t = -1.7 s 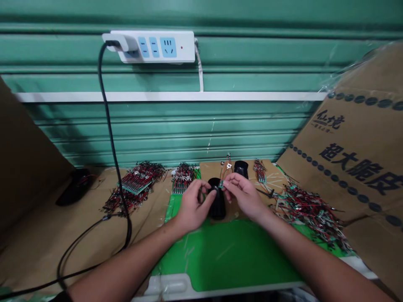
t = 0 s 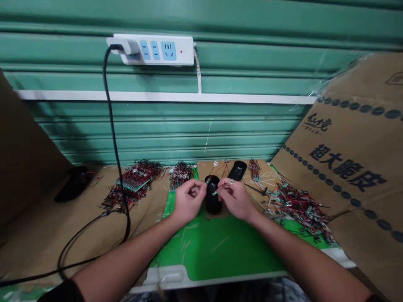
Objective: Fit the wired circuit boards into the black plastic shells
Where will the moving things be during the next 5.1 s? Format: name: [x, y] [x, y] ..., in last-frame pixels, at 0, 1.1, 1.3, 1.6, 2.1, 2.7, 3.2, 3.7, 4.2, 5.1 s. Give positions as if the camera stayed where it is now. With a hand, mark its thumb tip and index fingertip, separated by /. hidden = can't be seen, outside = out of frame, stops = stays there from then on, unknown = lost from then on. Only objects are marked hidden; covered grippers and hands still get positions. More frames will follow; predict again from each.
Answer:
small wired circuit board: [215, 192] [223, 196] [223, 197] [222, 191] [224, 186] [232, 184] [233, 180] hidden hidden hidden
left hand: [208, 185]/[205, 190] [208, 183]/[206, 186] [209, 184]/[206, 187] [209, 184]/[207, 187] [210, 184]/[208, 187] [208, 182]/[206, 185] [205, 178]/[202, 181] [215, 188]/[213, 190] [212, 187]/[208, 189] [214, 186]/[210, 187]
right hand: [217, 189]/[219, 193] [226, 204]/[230, 208] [225, 196]/[227, 199] [224, 191]/[225, 190] [225, 184]/[220, 188] [230, 176]/[226, 179] [234, 180]/[234, 186] [216, 184]/[213, 185] stops

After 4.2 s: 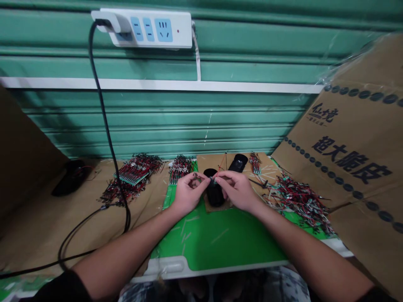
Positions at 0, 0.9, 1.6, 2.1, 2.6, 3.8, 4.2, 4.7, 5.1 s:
black plastic shell: [214, 189] [214, 189] [213, 187] [210, 184] [210, 183] [208, 187] [209, 188] [202, 182] [200, 182]
small wired circuit board: [212, 180] [213, 179] [217, 172] [213, 175] [213, 179] [212, 181] [212, 182] [205, 177] [203, 177]
left hand: [212, 180]/[208, 182] [213, 179]/[209, 180] [215, 193]/[208, 179] [212, 188]/[205, 177] [214, 188]/[208, 176] [213, 182]/[208, 176] [214, 182]/[210, 177] [206, 176]/[202, 175] [203, 173]/[203, 176]
right hand: [215, 179]/[213, 181] [216, 178]/[215, 178] [221, 173]/[217, 169] [218, 179]/[213, 177] [219, 180]/[211, 176] [213, 181]/[214, 180] [212, 183]/[215, 185] [218, 193]/[213, 178] [219, 182]/[219, 180]

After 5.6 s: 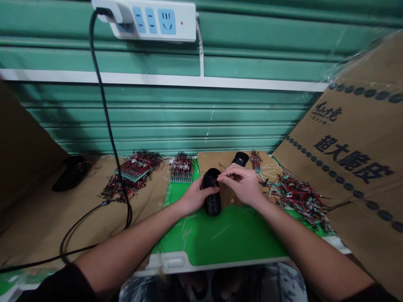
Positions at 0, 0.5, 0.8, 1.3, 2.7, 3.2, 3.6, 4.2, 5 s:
black plastic shell: [212, 192] [213, 196] [213, 197] [213, 199] [209, 191] [210, 189] [212, 180] [210, 169] [210, 169]
small wired circuit board: [215, 183] [217, 183] [217, 183] [216, 184] [215, 181] [214, 182] [216, 174] [211, 168] [211, 167]
left hand: [221, 191]/[218, 181] [221, 190]/[223, 182] [221, 190]/[222, 182] [221, 190]/[222, 182] [214, 180]/[211, 179] [214, 179]/[211, 175] [213, 198]/[215, 173] [213, 184]/[205, 171] [210, 182]/[208, 176]
right hand: [218, 177]/[219, 178] [216, 177]/[216, 179] [217, 178]/[217, 177] [218, 179]/[216, 179] [222, 178]/[217, 180] [220, 189]/[214, 180] [221, 177]/[219, 171] [228, 183]/[229, 185] [241, 160]/[240, 161]

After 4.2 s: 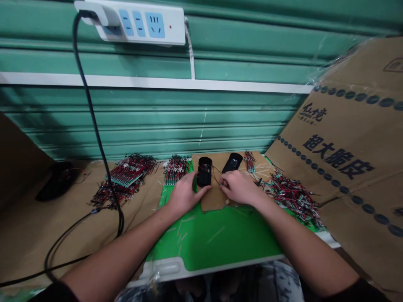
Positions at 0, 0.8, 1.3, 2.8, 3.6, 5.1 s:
black plastic shell: [205, 172] [205, 173] [202, 174] [195, 171] stops
black plastic shell: [232, 164] [229, 169] [220, 181] [189, 187] [188, 187] [192, 191]
small wired circuit board: hidden [235, 161] [227, 166] [211, 176] [204, 180] [206, 179]
left hand: [208, 187]/[200, 174] [204, 185]/[202, 179] [208, 186]/[204, 179] [206, 178]/[196, 176] [204, 175]/[196, 176] [207, 180]/[203, 176]
right hand: [223, 185]/[224, 187] [235, 161]/[235, 162] [228, 164]/[228, 164] [212, 175]/[214, 174] [205, 185]/[206, 182] [207, 184]/[207, 177]

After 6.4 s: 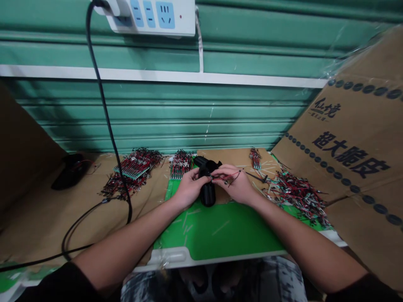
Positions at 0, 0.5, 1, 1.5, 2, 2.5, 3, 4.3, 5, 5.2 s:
black plastic shell: [208, 185] [208, 182] [207, 183] [204, 182] [204, 182] [204, 184] [211, 190] [211, 195] stops
left hand: [213, 179]/[211, 175] [212, 175]/[210, 172] [211, 177]/[209, 174] [206, 172]/[207, 172] [212, 171]/[209, 172] [212, 176]/[208, 174] [220, 190]/[217, 179] [217, 182]/[218, 184] [219, 183]/[219, 184] [216, 180]/[217, 183]
right hand: [212, 180]/[210, 177] [212, 178]/[214, 175] [211, 181]/[212, 180] [226, 179]/[221, 169] [224, 185]/[219, 171] [224, 180]/[224, 176] [220, 172]/[223, 173] [219, 170]/[220, 173] stops

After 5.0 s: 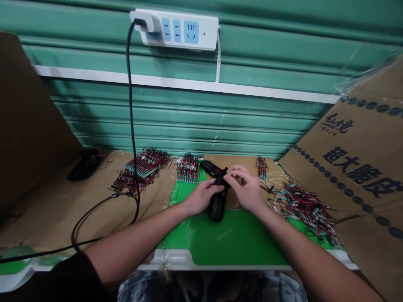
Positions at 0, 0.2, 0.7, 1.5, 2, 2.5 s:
black plastic shell: [218, 199] [217, 197] [215, 194] [218, 170] [215, 165] [217, 177]
small wired circuit board: [223, 185] [222, 185] [220, 182] [223, 170] [220, 166] [219, 178]
left hand: [226, 187]/[226, 189] [224, 184]/[224, 187] [219, 182]/[222, 183] [203, 163]/[206, 164] [206, 171]/[206, 157] [213, 190]/[215, 167]
right hand: [226, 175]/[226, 178] [226, 177]/[224, 177] [229, 180]/[223, 177] [225, 176]/[227, 173] [220, 172]/[224, 167] [222, 183]/[226, 180]

